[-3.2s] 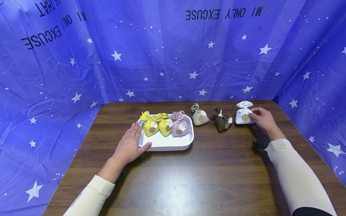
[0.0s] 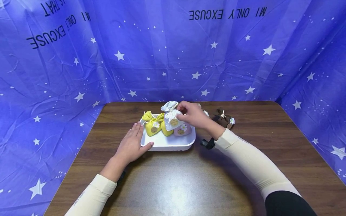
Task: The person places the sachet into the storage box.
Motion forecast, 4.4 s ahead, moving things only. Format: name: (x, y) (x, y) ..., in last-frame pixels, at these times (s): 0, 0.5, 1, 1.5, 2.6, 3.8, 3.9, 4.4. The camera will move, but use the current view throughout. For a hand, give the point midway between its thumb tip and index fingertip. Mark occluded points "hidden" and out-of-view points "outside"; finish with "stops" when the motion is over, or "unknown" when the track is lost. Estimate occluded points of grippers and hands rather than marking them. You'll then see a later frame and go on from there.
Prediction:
white fabric sachet: (172, 117) (163, 126) (156, 131) (151, 132) (150, 135) stops
right hand: (177, 115) (167, 122) (160, 126) (154, 129) (162, 121) (229, 111) (232, 113) (232, 118)

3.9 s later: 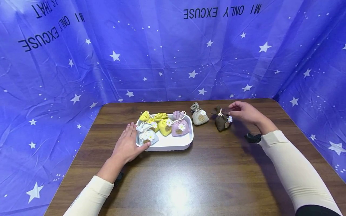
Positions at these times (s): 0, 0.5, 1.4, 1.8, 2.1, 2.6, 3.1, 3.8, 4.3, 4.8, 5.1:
dark brown fabric sachet: (222, 121) (222, 121) (220, 121) (219, 120) (219, 119) (217, 117) (212, 115) (200, 114) (190, 116) (177, 121) (171, 125)
right hand: (229, 111) (230, 117) (225, 117) (225, 117) (225, 116) (223, 114) (218, 112) (206, 111) (195, 113) (183, 117) (176, 120)

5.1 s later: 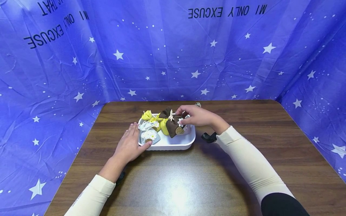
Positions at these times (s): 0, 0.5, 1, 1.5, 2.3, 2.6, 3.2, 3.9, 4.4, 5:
dark brown fabric sachet: (174, 124) (167, 131) (164, 134) (164, 135) (167, 136) stops
beige linen sachet: (198, 106) (198, 106) (198, 106) (198, 106) (198, 106) (198, 106) (198, 106) (201, 116) stops
right hand: (178, 120) (171, 127) (168, 131) (167, 134) (190, 119) (203, 116) (210, 114) (203, 113) stops

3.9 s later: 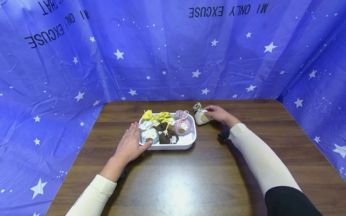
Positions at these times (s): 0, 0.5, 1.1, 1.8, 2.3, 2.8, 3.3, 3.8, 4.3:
beige linen sachet: (202, 116) (202, 116) (203, 116) (206, 115) (206, 113) (203, 116) (194, 121) (189, 126) hidden
right hand: (204, 112) (204, 113) (205, 113) (207, 112) (206, 110) (201, 111) (196, 116) (190, 121) unknown

